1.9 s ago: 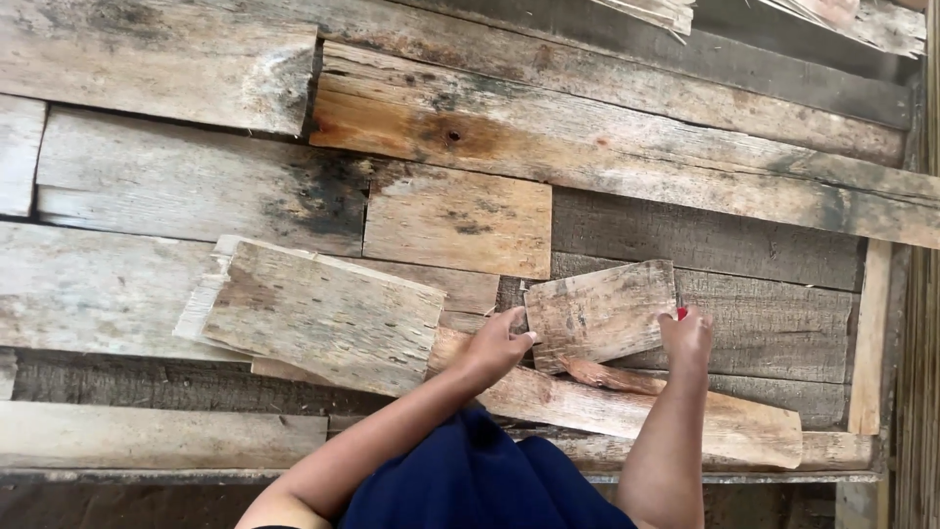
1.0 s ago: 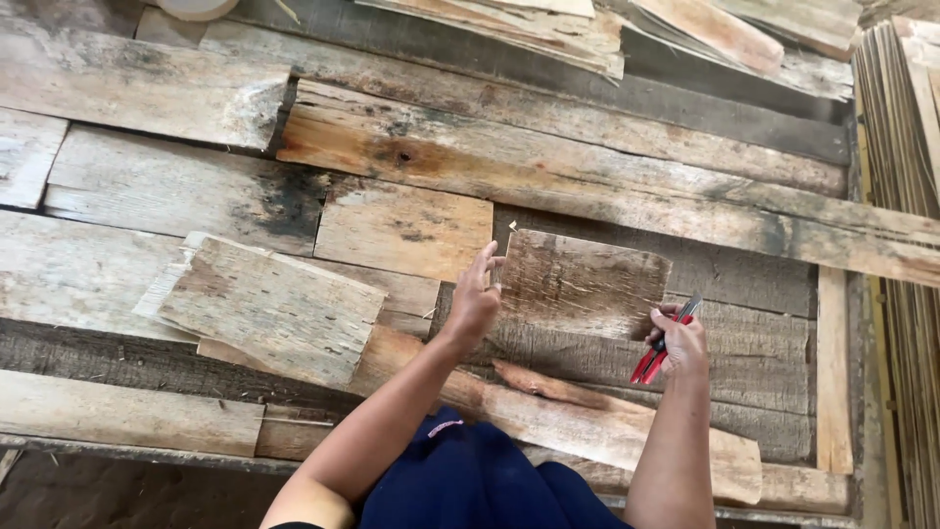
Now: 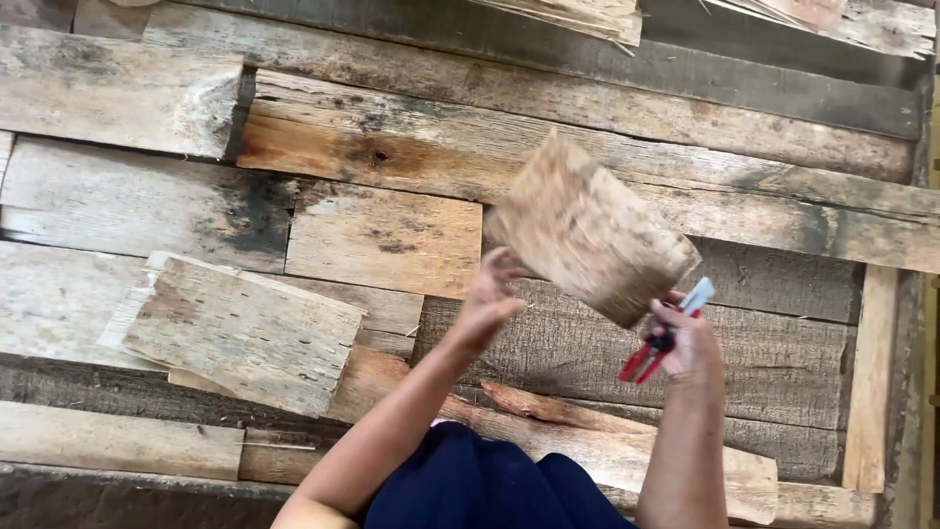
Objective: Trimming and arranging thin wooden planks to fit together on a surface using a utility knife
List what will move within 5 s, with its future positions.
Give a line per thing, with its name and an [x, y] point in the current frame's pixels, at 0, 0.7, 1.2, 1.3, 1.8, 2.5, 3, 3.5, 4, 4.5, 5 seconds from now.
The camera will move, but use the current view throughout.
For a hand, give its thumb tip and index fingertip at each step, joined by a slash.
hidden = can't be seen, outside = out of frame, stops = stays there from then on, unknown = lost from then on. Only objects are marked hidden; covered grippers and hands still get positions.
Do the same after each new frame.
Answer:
red utility knife: [664, 335] [664, 337] [659, 320] [658, 314] [689, 344] [512, 326] [488, 292] [479, 302] [483, 314] [472, 347] [462, 380]
short brownish wooden plank: [592, 228] [569, 293] [558, 278] [558, 276] [576, 280] stops
left hand: [520, 295]/[509, 242] [481, 256]/[514, 222] [445, 284]/[463, 256] [451, 287]/[464, 259] [444, 291]/[462, 263] [464, 309]/[460, 252] stops
right hand: [654, 301]/[666, 295] [639, 309]/[651, 290] [639, 293]/[651, 280] [638, 288]/[652, 274] [670, 316]/[689, 298] [499, 280]/[503, 289] [476, 242]/[490, 250] [474, 245]/[488, 252] [474, 256]/[490, 259] [467, 288]/[473, 291] [459, 319]/[461, 325]

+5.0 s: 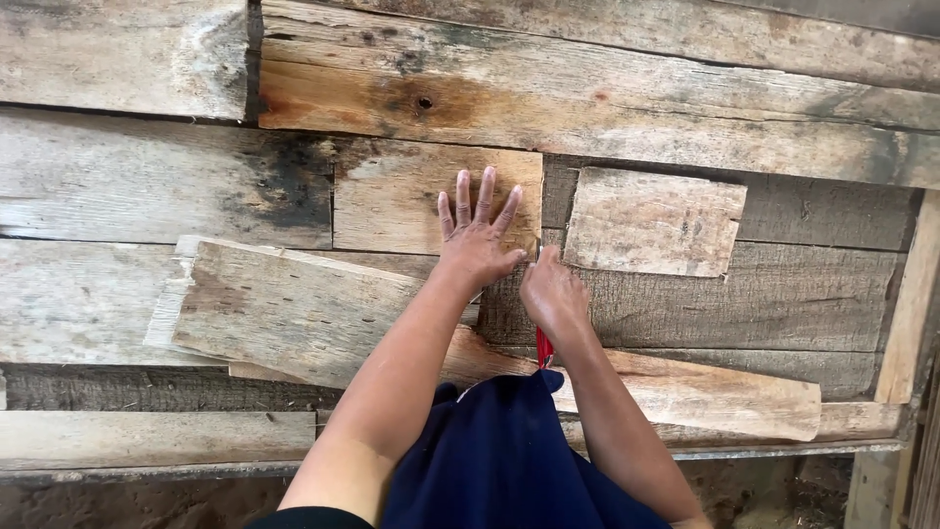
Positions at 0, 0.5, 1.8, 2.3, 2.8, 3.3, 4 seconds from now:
red utility knife: [542, 326] [540, 362] [543, 309] [535, 344] [548, 315] [541, 286] [544, 370]
right hand: [537, 267]/[534, 271] [531, 298]/[538, 305] [533, 248]/[534, 253] [529, 282]/[528, 287] [545, 251]/[548, 258] [530, 223]/[539, 228] [531, 305]/[533, 306]

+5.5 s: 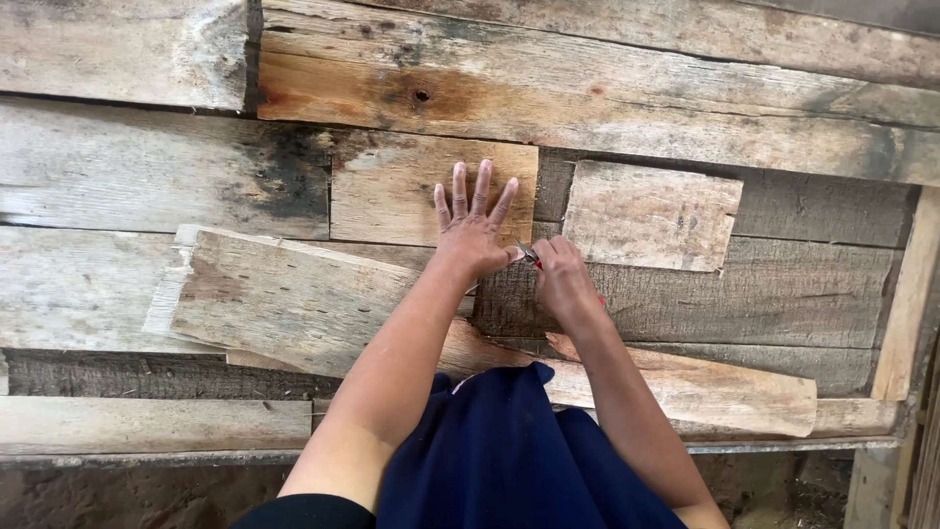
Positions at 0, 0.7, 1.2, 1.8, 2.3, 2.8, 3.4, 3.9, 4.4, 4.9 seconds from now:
red utility knife: [546, 267] [596, 322] [734, 257] [710, 236] [711, 230] [708, 228] [698, 229] [695, 265] [442, 303] [443, 295]
short brownish wooden plank: [652, 216] [652, 216] [652, 216] [645, 213] [643, 207] [651, 208] [644, 207] [610, 230] stops
grey speckled wooden plank: [294, 301] [294, 301] [294, 301] [294, 301] [294, 301] [294, 301] [294, 301] [294, 301] [294, 301] [275, 262]
pale ragged-ended wooden plank: [166, 284] [166, 284] [166, 284] [166, 284] [166, 284] [166, 284] [166, 284] [166, 284] [166, 284] [247, 263]
left hand: [514, 252]/[509, 183] [512, 243]/[504, 169] [538, 226]/[529, 175] [560, 243]/[561, 197] [558, 236]/[560, 192] [552, 230]/[561, 182] [549, 229]/[557, 181] [509, 232]/[505, 192] [218, 302]/[148, 309] [193, 280]/[160, 271]
right hand: [543, 263]/[538, 259] [556, 304]/[564, 289] [705, 252]/[737, 243] [676, 249]/[695, 236] [677, 236]/[699, 226] [676, 234]/[695, 223] [670, 233]/[693, 224] [699, 215]/[693, 215] [392, 284]/[402, 247] [403, 256]/[419, 238]

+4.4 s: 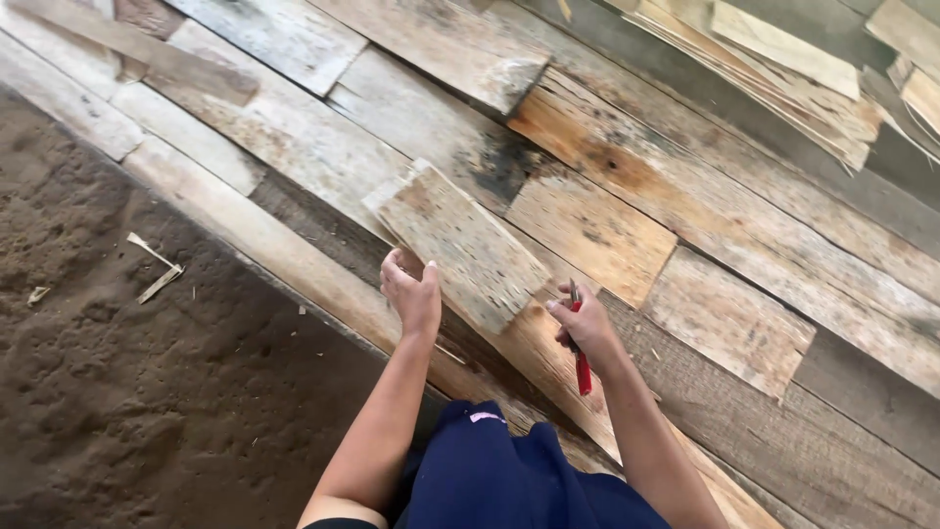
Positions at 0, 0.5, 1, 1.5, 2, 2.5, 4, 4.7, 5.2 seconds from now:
red utility knife: [579, 341] [585, 329] [665, 379] [749, 482] outside outside outside outside outside
grey speckled wooden plank: [463, 250] [486, 254] [579, 249] [650, 345] [779, 472] [690, 432] [717, 412] stops
pale ragged-ended wooden plank: [391, 188] [478, 242] [583, 240] [662, 341] [774, 503] outside outside outside [914, 514]
left hand: [437, 268]/[403, 252] [441, 243]/[422, 236] [534, 249]/[526, 243] [608, 326]/[608, 324] [764, 471]/[785, 479] [645, 384]/[638, 364] [794, 415]/[797, 392] [795, 443]/[797, 416] [789, 441]/[797, 410]
right hand: [552, 303]/[564, 290] [570, 286]/[584, 281] [642, 342]/[656, 334] [709, 479]/[687, 447] [846, 493]/[849, 503] outside outside outside outside

